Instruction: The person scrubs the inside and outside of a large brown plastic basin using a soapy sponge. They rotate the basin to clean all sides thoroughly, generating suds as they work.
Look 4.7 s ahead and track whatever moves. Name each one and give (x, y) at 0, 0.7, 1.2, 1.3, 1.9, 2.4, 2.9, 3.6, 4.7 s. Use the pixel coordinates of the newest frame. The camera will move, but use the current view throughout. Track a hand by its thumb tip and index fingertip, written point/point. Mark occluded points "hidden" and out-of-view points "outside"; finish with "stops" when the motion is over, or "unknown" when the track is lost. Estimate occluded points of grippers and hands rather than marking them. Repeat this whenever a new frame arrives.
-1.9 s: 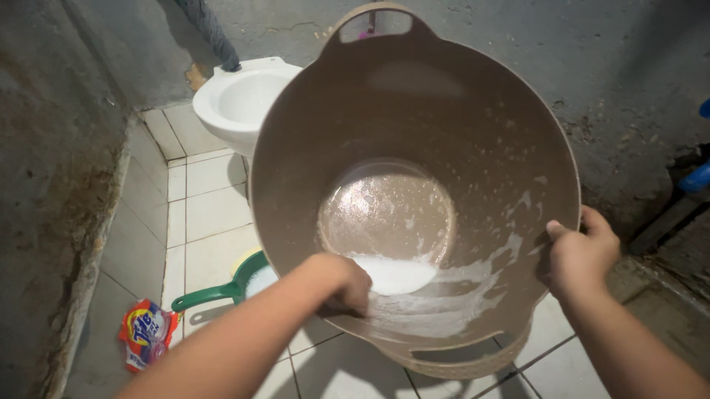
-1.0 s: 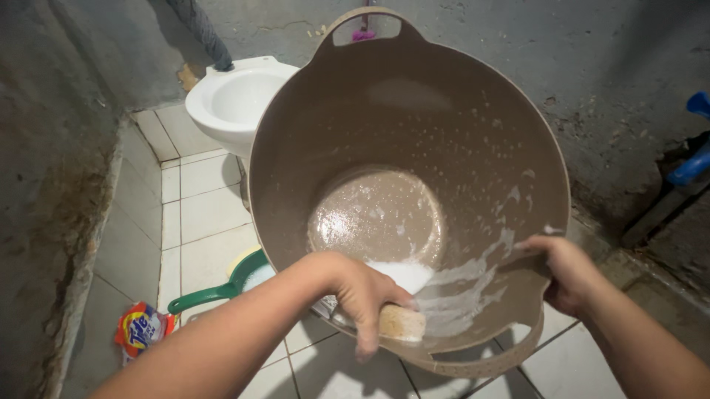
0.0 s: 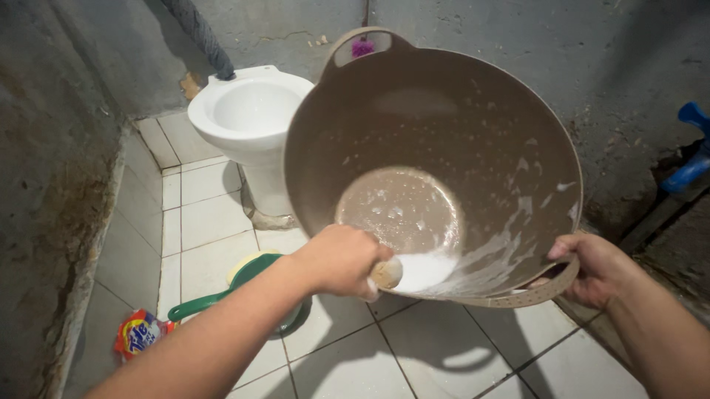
large brown plastic basin: (430, 177) (427, 178) (420, 173) (419, 175) (405, 170) (405, 172) (408, 171) (409, 170) (415, 176)
yellow sponge: (384, 273) (378, 270) (395, 258) (403, 255) (439, 267) (424, 250) (426, 262) (452, 287) (420, 267)
left hand: (368, 296)/(383, 271) (351, 282)/(373, 266) (376, 264)/(388, 265) (383, 265)/(394, 263) (424, 302)/(436, 292) (416, 293)/(421, 270) (401, 304)/(417, 288) (444, 302)/(461, 253) (405, 277)/(423, 249)
right hand: (555, 253)/(533, 246) (558, 251)/(543, 219) (517, 245)/(525, 224) (509, 253)/(536, 220) (515, 247)/(545, 196) (510, 241)/(547, 194) (511, 239)/(546, 191) (506, 243)/(540, 197) (526, 235)/(546, 186)

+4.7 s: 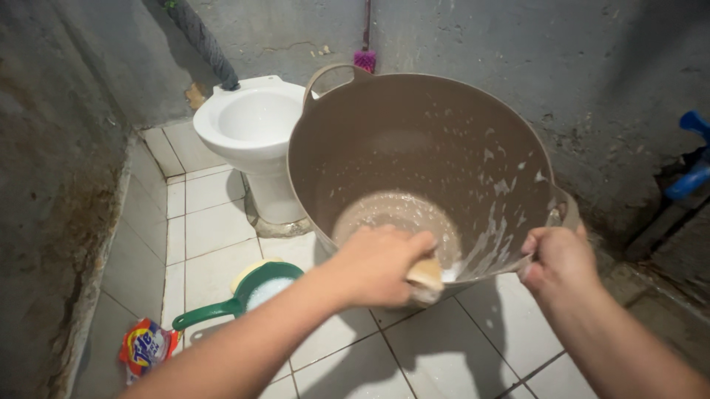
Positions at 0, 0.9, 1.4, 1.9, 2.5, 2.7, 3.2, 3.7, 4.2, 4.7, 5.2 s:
large brown plastic basin: (419, 184) (422, 187) (428, 197) (429, 202) (429, 207) (426, 211) (425, 214) (434, 215) (434, 216) (440, 218) (442, 223)
yellow sponge: (424, 276) (408, 272) (450, 280) (432, 260) (419, 256) (418, 260) (394, 244) (361, 231) (412, 256) (353, 224) (367, 242)
left hand: (409, 286)/(427, 257) (401, 281)/(416, 257) (436, 292)/(447, 274) (428, 287)/(418, 259) (408, 271)/(406, 253) (410, 281)/(414, 250) (388, 266)/(397, 240) (357, 248)/(365, 225) (405, 273)/(406, 253) (349, 238)/(358, 217) (361, 254)/(364, 244)
right hand: (531, 243)/(551, 194) (538, 245)/(562, 203) (550, 238)/(560, 198) (559, 229)/(554, 192) (445, 250)/(437, 226) (433, 291)/(430, 261) (442, 269)/(457, 265) (477, 271)/(481, 267) (422, 276)/(426, 270) (445, 268)/(452, 265) (438, 293)/(433, 276)

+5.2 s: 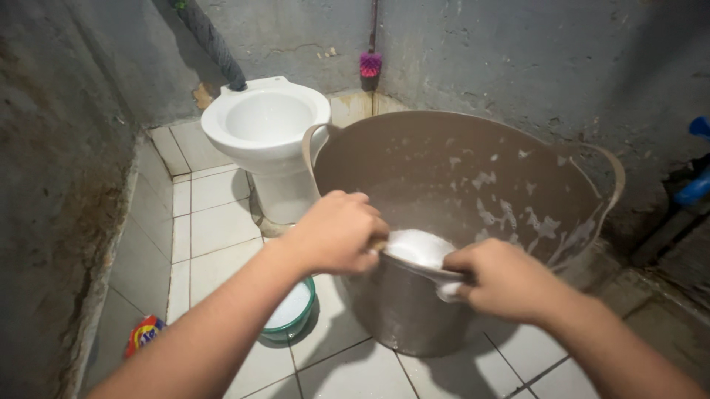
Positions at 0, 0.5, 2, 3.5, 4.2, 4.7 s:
large brown plastic basin: (453, 224) (456, 228) (450, 223) (465, 221) stops
yellow sponge: (376, 243) (410, 273) (373, 206) (419, 261) (340, 177) (437, 237)
left hand: (369, 255)/(373, 245) (401, 292)/(402, 276) (392, 258)/(387, 258) (412, 283)/(424, 238) (338, 181)/(335, 146) (451, 285)/(451, 241)
right hand: (448, 295)/(442, 277) (432, 303)/(448, 296) (418, 285)/(431, 276) (432, 288)/(448, 285) (415, 288)/(433, 284) (440, 280)/(438, 270)

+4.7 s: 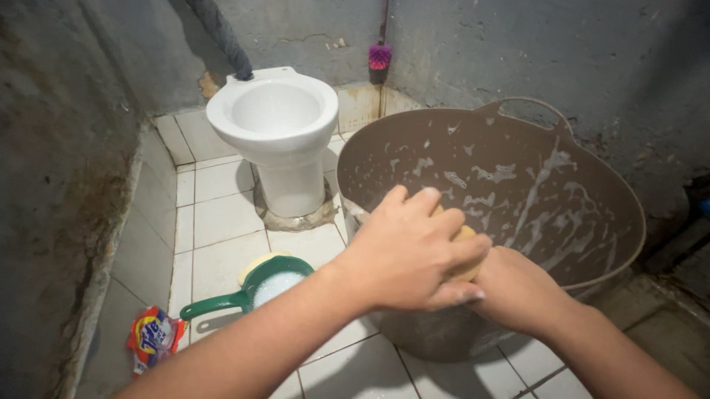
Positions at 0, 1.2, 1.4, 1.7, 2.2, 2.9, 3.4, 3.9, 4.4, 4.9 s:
large brown plastic basin: (486, 225) (485, 228) (484, 228) (478, 227) (478, 227) (477, 224) (468, 215) (470, 216) (468, 221) (481, 216)
yellow sponge: (460, 244) (441, 262) (420, 244) (379, 219) (374, 217) (367, 214) (461, 244) (462, 251) (376, 230) (432, 250)
left hand: (475, 295)/(475, 249) (433, 287)/(439, 249) (417, 259)/(423, 228) (384, 226)/(388, 202) (440, 276)/(430, 252) (367, 225)/(378, 202) (465, 273)/(468, 232) (459, 279)/(463, 240) (368, 233)/(379, 221) (431, 254)/(421, 255)
right hand: (456, 287)/(454, 276) (446, 288)/(462, 284) (436, 286)/(447, 277) (455, 284)/(486, 290) (455, 288)/(488, 292) (465, 283)/(481, 287) (548, 274)/(560, 258) (474, 268)/(462, 257) (485, 269)/(498, 270) (548, 243)/(562, 253)

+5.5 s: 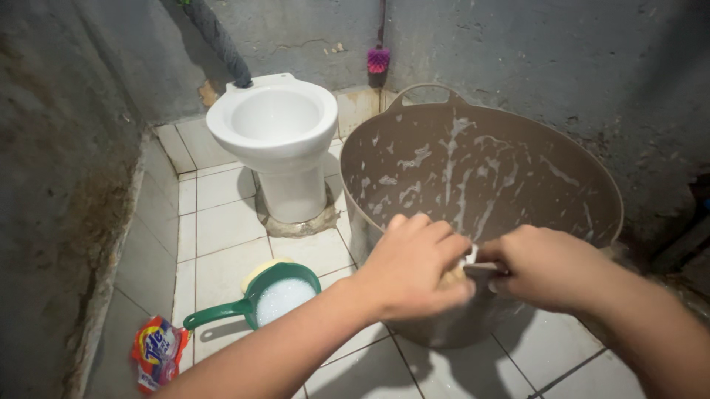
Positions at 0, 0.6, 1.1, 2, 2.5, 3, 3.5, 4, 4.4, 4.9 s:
large brown plastic basin: (475, 219) (475, 219) (475, 218) (472, 221) (477, 226) (487, 226) stops
yellow sponge: (453, 278) (425, 263) (425, 262) (357, 206) (383, 237) (378, 248) (376, 232) (379, 234) (382, 237) (364, 220)
left hand: (461, 289)/(460, 255) (414, 272)/(422, 258) (424, 263)/(415, 260) (354, 208)/(364, 197) (373, 250)/(379, 241) (448, 291)/(444, 281) (373, 234)/(376, 230) (353, 222)/(366, 215) (443, 288)/(441, 281) (356, 224)/(367, 216)
right hand: (496, 293)/(475, 268) (500, 285)/(487, 277) (482, 290)/(484, 279) (476, 285)/(498, 283) (424, 281)/(446, 276) (458, 300)/(474, 295) (445, 303)/(473, 299) (443, 304)/(475, 299) (454, 306)/(471, 297) (449, 296)/(486, 295)

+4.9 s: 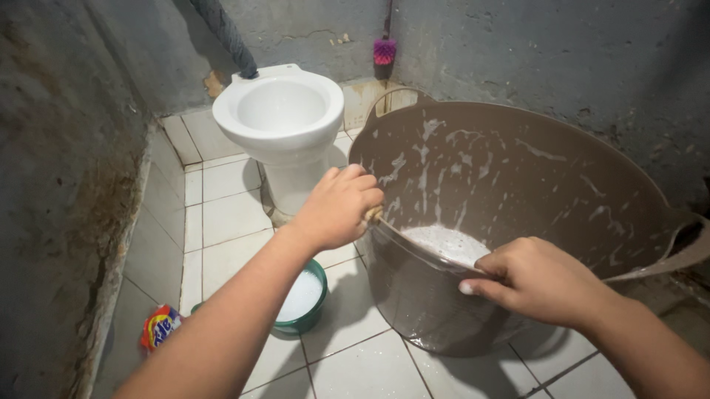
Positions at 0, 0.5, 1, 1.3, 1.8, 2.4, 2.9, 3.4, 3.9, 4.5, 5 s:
large brown plastic basin: (497, 222) (499, 224) (495, 218) (493, 217) (490, 217) (492, 219) (494, 218) (490, 218) (476, 218) (467, 203) (453, 231)
yellow sponge: (373, 213) (374, 222) (375, 232) (432, 263) (352, 184) hidden hidden (309, 193) (311, 259) (369, 184) (390, 186)
left hand: (365, 217)/(376, 209) (373, 234)/(381, 231) (435, 268)/(438, 259) (426, 265)/(425, 257) (343, 192)/(358, 178) (372, 226)/(381, 222) (417, 260)/(423, 252) (306, 212)/(299, 178) (315, 247)/(319, 238) (361, 212)/(361, 162) (383, 215)/(401, 171)
right hand: (460, 292)/(497, 291) (451, 286)/(465, 273) (457, 292)/(472, 281) (443, 286)/(461, 280) (439, 282)/(459, 280) (442, 281)/(460, 279) (444, 283)/(458, 278) (468, 293)/(481, 279) (445, 204)/(459, 197) (554, 129)/(550, 137) (577, 191)/(571, 194)

